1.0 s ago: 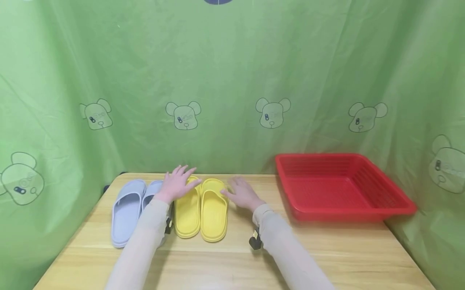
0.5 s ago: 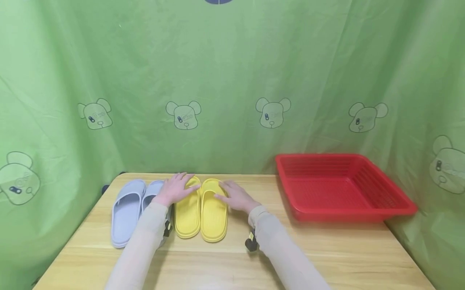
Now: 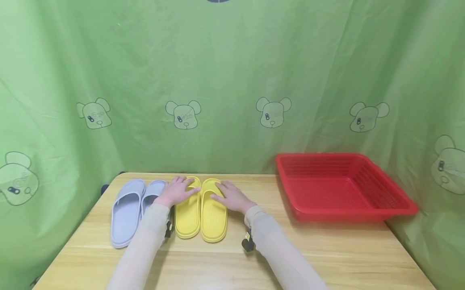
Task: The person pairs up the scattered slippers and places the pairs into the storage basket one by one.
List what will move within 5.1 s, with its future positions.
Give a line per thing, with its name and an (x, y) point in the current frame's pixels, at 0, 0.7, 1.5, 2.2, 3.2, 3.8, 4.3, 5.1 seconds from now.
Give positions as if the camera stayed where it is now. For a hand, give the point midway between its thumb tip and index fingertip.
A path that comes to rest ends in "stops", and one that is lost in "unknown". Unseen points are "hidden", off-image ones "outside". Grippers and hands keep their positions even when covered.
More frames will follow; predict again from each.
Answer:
yellow slipper: (188, 208) (188, 208) (188, 208) (188, 207) (188, 202) (189, 199) (189, 197) (185, 196)
yellow slipper: (214, 210) (214, 210) (214, 211) (216, 209) (225, 203) (229, 201) (231, 199) (236, 194)
left hand: (209, 182) (209, 182) (210, 182) (209, 181) (203, 178) (199, 176) (197, 175) (192, 175)
right hand: (225, 188) (222, 186) (223, 185) (226, 183) (237, 178) (243, 177) (246, 176) (255, 172)

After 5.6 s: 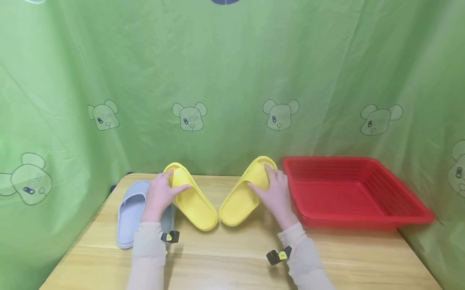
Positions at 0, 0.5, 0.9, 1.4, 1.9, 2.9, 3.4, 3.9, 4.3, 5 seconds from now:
yellow slipper: (191, 198) (192, 198) (193, 194) (194, 193) (200, 189) (203, 184) (204, 184) stops
yellow slipper: (246, 193) (251, 187) (256, 183) (258, 181) (255, 181) (248, 181) (248, 180) (251, 178) (251, 179) (247, 180)
left hand: (194, 177) (192, 178) (190, 177) (193, 177) (195, 175) (203, 175) (207, 176) (211, 178) stops
right hand: (268, 174) (274, 172) (279, 170) (283, 169) (282, 170) (274, 174) (272, 174) (274, 174) (271, 175) (266, 178)

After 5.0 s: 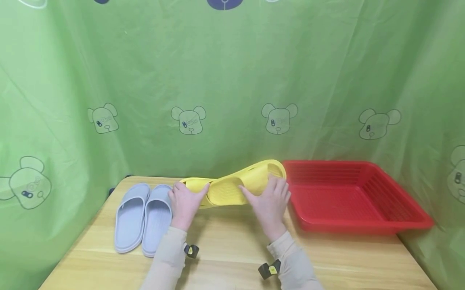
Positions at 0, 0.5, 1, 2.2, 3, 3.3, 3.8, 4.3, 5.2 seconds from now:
yellow slipper: (204, 191) (209, 194) (209, 194) (197, 191) (193, 191) stops
yellow slipper: (246, 184) (251, 184) (250, 184) (232, 183) (228, 184) (227, 187) (225, 193) stops
left hand: (208, 184) (213, 187) (213, 188) (201, 185) stops
right hand: (265, 181) (272, 179) (267, 180) (254, 184) (254, 184) (253, 186) (247, 191) (245, 195) (242, 195)

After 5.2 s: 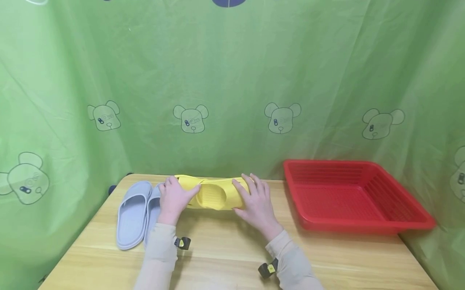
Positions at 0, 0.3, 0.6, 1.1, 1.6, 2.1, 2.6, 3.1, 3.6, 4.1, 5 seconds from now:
yellow slipper: (195, 192) (198, 192) (199, 194) (197, 196) (193, 197) (195, 199) (197, 196) (203, 193) stops
yellow slipper: (227, 193) (227, 196) (229, 198) (227, 198) (225, 201) (226, 201) (229, 199) (236, 195) stops
left hand: (201, 183) (203, 184) (204, 187) (201, 186) (198, 187) (200, 187) (204, 184) (211, 190) stops
right hand: (245, 194) (245, 193) (246, 194) (243, 199) (245, 203) (248, 200) (251, 199) (257, 196) stops

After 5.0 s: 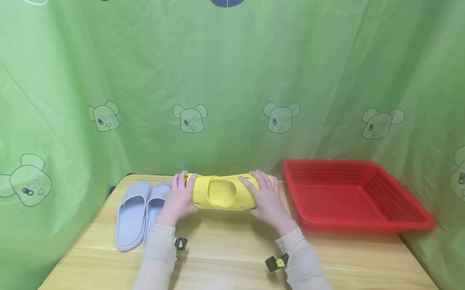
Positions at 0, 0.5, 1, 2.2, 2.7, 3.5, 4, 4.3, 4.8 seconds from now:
yellow slipper: (203, 192) (205, 192) (206, 193) (209, 190) (212, 189) (218, 185) (227, 181) (235, 178) (247, 176)
yellow slipper: (238, 192) (237, 193) (237, 194) (239, 190) (242, 190) (249, 185) (261, 182) (269, 179) (282, 178)
left hand: (208, 190) (209, 191) (210, 191) (212, 189) (218, 191) (223, 184) (222, 183) (222, 184) (228, 185)
right hand: (257, 192) (255, 193) (255, 193) (254, 191) (257, 191) (264, 185) (273, 182) (281, 179) (297, 177)

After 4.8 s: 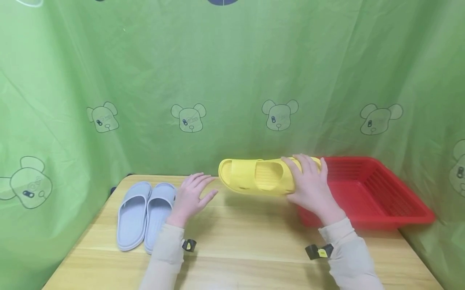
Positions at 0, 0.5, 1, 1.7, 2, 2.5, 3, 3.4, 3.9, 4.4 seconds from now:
yellow slipper: (246, 175) (258, 172) (268, 170) (283, 169) (289, 170) (298, 172) (306, 174) (311, 174) (313, 171) (318, 170)
yellow slipper: (281, 176) (295, 173) (306, 173) (323, 173) (330, 173) (339, 176) (347, 177) (353, 177) (355, 174) (360, 171)
left hand: (228, 183) (237, 188) (247, 193) (261, 203) (264, 207) (269, 210) (273, 213) (277, 214) (283, 208) (295, 206)
right hand: (296, 175) (306, 174) (316, 174) (335, 173) (341, 173) (351, 175) (358, 178) (365, 177) (367, 174) (371, 169)

